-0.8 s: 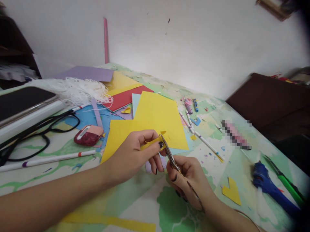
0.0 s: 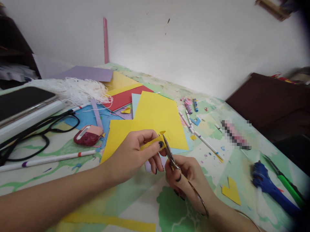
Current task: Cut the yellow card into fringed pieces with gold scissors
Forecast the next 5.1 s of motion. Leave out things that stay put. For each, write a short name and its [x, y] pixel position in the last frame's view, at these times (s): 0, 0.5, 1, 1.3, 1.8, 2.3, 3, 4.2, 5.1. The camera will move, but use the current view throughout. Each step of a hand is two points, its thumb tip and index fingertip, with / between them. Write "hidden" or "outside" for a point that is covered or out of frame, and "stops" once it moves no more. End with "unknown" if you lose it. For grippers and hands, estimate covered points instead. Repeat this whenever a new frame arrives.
right hand: [172, 171]/[171, 180] [160, 175]/[173, 178] [164, 176]/[172, 180] [173, 173]/[171, 180] [167, 171]/[172, 180] [159, 176]/[172, 180] [170, 170]/[172, 178] [165, 172]/[170, 179] [172, 171]/[170, 179]

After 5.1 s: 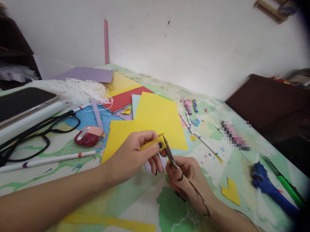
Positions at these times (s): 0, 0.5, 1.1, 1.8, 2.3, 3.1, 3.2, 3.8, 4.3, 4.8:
right hand: [172, 171]/[170, 180] [163, 173]/[169, 180] [164, 171]/[169, 178] [173, 172]/[169, 180] [168, 173]/[169, 180] [174, 173]/[169, 180] [174, 173]/[169, 180] [161, 175]/[168, 180] [172, 173]/[169, 179] [165, 173]/[170, 180]

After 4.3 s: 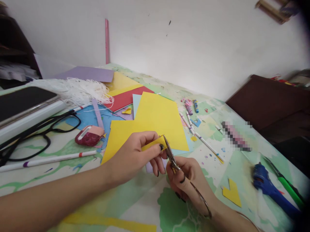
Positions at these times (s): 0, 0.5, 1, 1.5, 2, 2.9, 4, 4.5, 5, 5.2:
gold scissors: [176, 168] [175, 168] [175, 168] [175, 168] [175, 168] [175, 168] [175, 168] [176, 169] [183, 161] [186, 152]
fringed yellow card strip: [156, 142] [156, 143] [155, 143] [156, 142] [155, 142] [155, 143] [155, 143] [156, 142] [152, 128] [151, 126]
left hand: [166, 144]/[165, 155] [165, 145]/[165, 155] [165, 146]/[164, 156] [167, 144]/[165, 155] [165, 146]/[164, 156] [165, 146]/[164, 156] [167, 146]/[164, 157] [167, 146]/[164, 157] [154, 128]/[153, 137] [145, 126]/[144, 131]
right hand: [174, 173]/[170, 180] [167, 174]/[171, 181] [162, 175]/[170, 180] [172, 174]/[170, 180] [160, 178]/[169, 181] [159, 178]/[169, 181] [160, 177]/[167, 180] [159, 177]/[168, 181] [171, 166]/[175, 174] [179, 155]/[180, 151]

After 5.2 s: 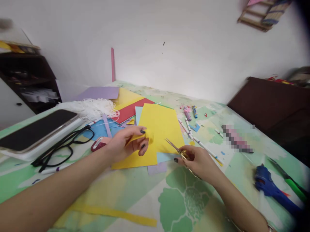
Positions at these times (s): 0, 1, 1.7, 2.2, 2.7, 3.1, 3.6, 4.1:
gold scissors: [183, 156] [183, 158] [181, 153] [179, 151] [180, 151] [183, 157] [188, 140] [180, 156]
fringed yellow card strip: [148, 135] [162, 161] [164, 155] [160, 149] [156, 143] [156, 143] [155, 131] [158, 130]
left hand: [143, 135]/[142, 139] [156, 155]/[162, 154] [156, 156]/[160, 153] unknown
right hand: [177, 159]/[177, 155] [176, 169]/[172, 164] [177, 152]/[175, 152] [179, 153]/[179, 150] [182, 155]/[179, 147] [186, 159]/[184, 154] [184, 144]/[181, 141] [172, 156]/[172, 164]

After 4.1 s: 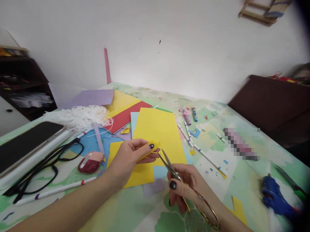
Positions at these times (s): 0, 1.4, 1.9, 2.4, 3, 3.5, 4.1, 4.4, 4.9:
gold scissors: [178, 179] [165, 174] [164, 172] stops
fringed yellow card strip: [153, 145] [145, 149] stops
left hand: [155, 144]/[155, 149] [154, 149]/[154, 154] [154, 150]/[153, 155] [155, 152]/[154, 156] [153, 150]/[152, 155] stops
right hand: [169, 182]/[170, 186] [154, 186]/[155, 186] [152, 181]/[157, 183] [158, 179]/[160, 181] [157, 180]/[160, 182] [156, 178]/[161, 183] [155, 176]/[163, 183] [154, 175]/[161, 182] [155, 179]/[159, 181]

